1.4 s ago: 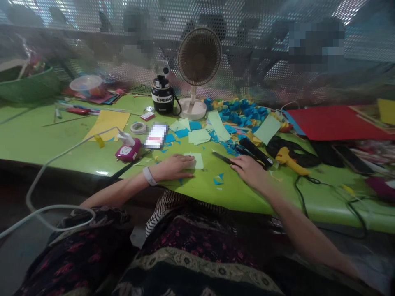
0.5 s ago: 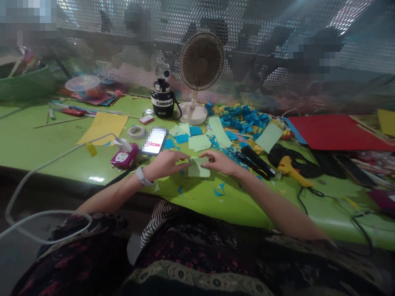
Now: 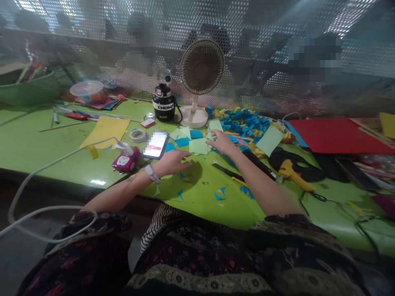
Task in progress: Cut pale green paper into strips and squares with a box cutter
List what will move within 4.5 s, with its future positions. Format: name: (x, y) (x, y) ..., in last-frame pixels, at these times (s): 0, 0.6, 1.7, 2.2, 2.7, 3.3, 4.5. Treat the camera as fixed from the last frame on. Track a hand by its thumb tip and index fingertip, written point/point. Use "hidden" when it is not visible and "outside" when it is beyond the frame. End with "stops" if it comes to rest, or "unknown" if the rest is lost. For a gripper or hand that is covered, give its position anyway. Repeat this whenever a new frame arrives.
pale green paper sheet: (270, 140) (270, 140) (265, 136) (200, 158) (208, 150) stops
left hand: (191, 164)/(191, 156) (190, 165)/(190, 161) (202, 154)/(200, 160) (205, 151)/(203, 155) (206, 159)/(207, 154) (204, 153)/(197, 154) (205, 154)/(196, 158)
right hand: (206, 142)/(206, 134) (264, 154)/(265, 147) (259, 134)/(257, 134) (204, 169)/(202, 171) (214, 157)/(219, 155) (210, 160)/(217, 164) (210, 159)/(216, 164)

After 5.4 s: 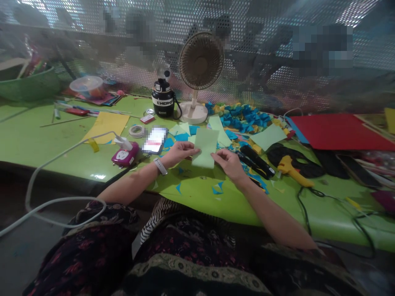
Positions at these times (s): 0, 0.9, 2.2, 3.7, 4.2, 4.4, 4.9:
yellow and black box cutter: (254, 182) (254, 182) (254, 182) (226, 180) (222, 181) (220, 182) (216, 181)
pale green paper sheet: (205, 148) (199, 159) (198, 163) stops
left hand: (202, 151)/(195, 153) (197, 162)/(191, 161) (189, 206)/(193, 172) (208, 201)/(201, 171) (208, 202)/(201, 166) (209, 203)/(202, 162) (204, 189)/(200, 159)
right hand: (208, 154)/(215, 160) (194, 196)/(192, 173) (203, 203)/(202, 177) (226, 179)/(218, 173) (225, 182)/(217, 176) (224, 185)/(215, 178) (223, 186)/(214, 180)

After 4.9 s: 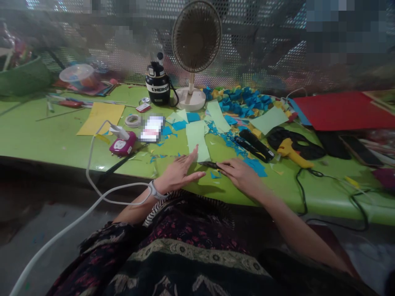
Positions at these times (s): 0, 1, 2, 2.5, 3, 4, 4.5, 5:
yellow and black box cutter: (214, 165) (211, 165) (224, 151) (220, 145) (237, 151) stops
left hand: (203, 174)/(199, 145) (192, 166)/(198, 152) (194, 159)/(194, 148) (197, 154)/(192, 152) (195, 147)/(191, 148) (213, 161)/(209, 143) outside (225, 151)/(228, 146)
right hand: (222, 170)/(213, 165) (218, 169)/(211, 165) (229, 157)/(222, 151) (213, 150)/(213, 145) (207, 128)/(212, 130) (203, 166)/(194, 156) (202, 166)/(194, 157) unknown

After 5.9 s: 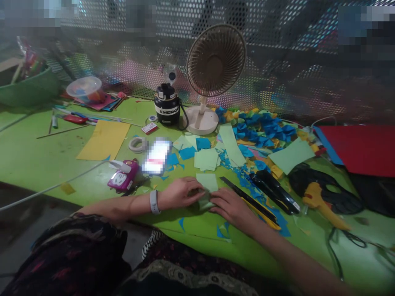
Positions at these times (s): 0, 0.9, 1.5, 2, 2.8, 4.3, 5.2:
yellow and black box cutter: (252, 203) (252, 203) (252, 203) (252, 203) (252, 203) (252, 203) (245, 194)
pale green paper sheet: (207, 189) (208, 186) (206, 182) (208, 187) (208, 185) (206, 179) (206, 178)
left hand: (205, 194)/(204, 194) (207, 184)/(208, 183) (207, 187)/(207, 180) (209, 192)/(210, 185) (208, 187)/(207, 186) (208, 192)/(203, 174) (199, 190)/(205, 183)
right hand: (211, 207)/(208, 202) (214, 197)/(210, 198) (214, 190)/(218, 193) (215, 187)/(220, 191) (209, 192)/(214, 196) (212, 191)/(218, 194) (241, 194)/(246, 188)

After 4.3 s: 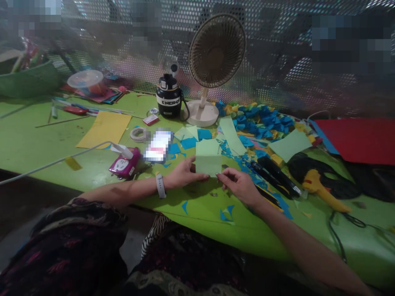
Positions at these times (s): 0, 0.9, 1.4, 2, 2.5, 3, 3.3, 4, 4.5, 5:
yellow and black box cutter: (267, 196) (246, 181) (240, 180) (235, 179) (233, 179) (226, 179) (222, 182) (217, 185) (219, 192) (219, 192)
left hand: (210, 178)/(205, 163) (201, 179)/(207, 173) (198, 177)/(206, 170) (199, 176)/(206, 169) (198, 175)/(206, 167) (193, 170)/(206, 161) (192, 169)/(207, 160) (193, 170)/(207, 161) (194, 172)/(209, 161) (195, 171)/(213, 158)
right hand: (215, 175)/(220, 181) (242, 182)/(246, 177) (243, 186)/(242, 184) (241, 185)/(238, 183) (238, 182)/(236, 181) (232, 184)/(231, 182) (229, 184)/(227, 183) (225, 187)/(224, 186) (219, 177)/(219, 173) (209, 166)/(214, 153)

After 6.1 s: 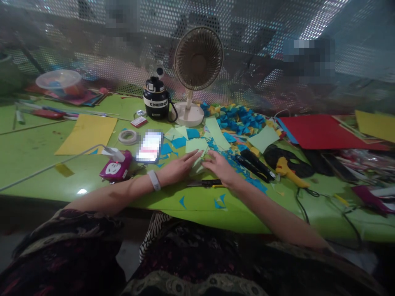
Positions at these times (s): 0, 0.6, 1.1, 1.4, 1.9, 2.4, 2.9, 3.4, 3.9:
pale green paper sheet: (199, 163) (198, 156) (196, 147) (198, 142) (201, 141) (201, 141) hidden hidden hidden
pale green paper sheet: (263, 139) (263, 139) (263, 139) (263, 139) (267, 136) (262, 135) (199, 152) (205, 149) (204, 147)
left hand: (188, 168)/(202, 151) (190, 165)/(200, 145) (192, 162)/(196, 139) (191, 163)/(197, 140) (192, 165)/(198, 143) (192, 165)/(198, 144) (194, 150)/(195, 154) (199, 162)/(198, 160) (198, 162)/(197, 151)
right hand: (200, 161)/(204, 147) (201, 160)/(203, 149) (197, 154)/(196, 141) (202, 147)/(201, 138) (250, 146)/(257, 145) (258, 133)/(260, 140) (198, 170)/(194, 174) (200, 161)/(201, 161) (205, 154)/(212, 160)

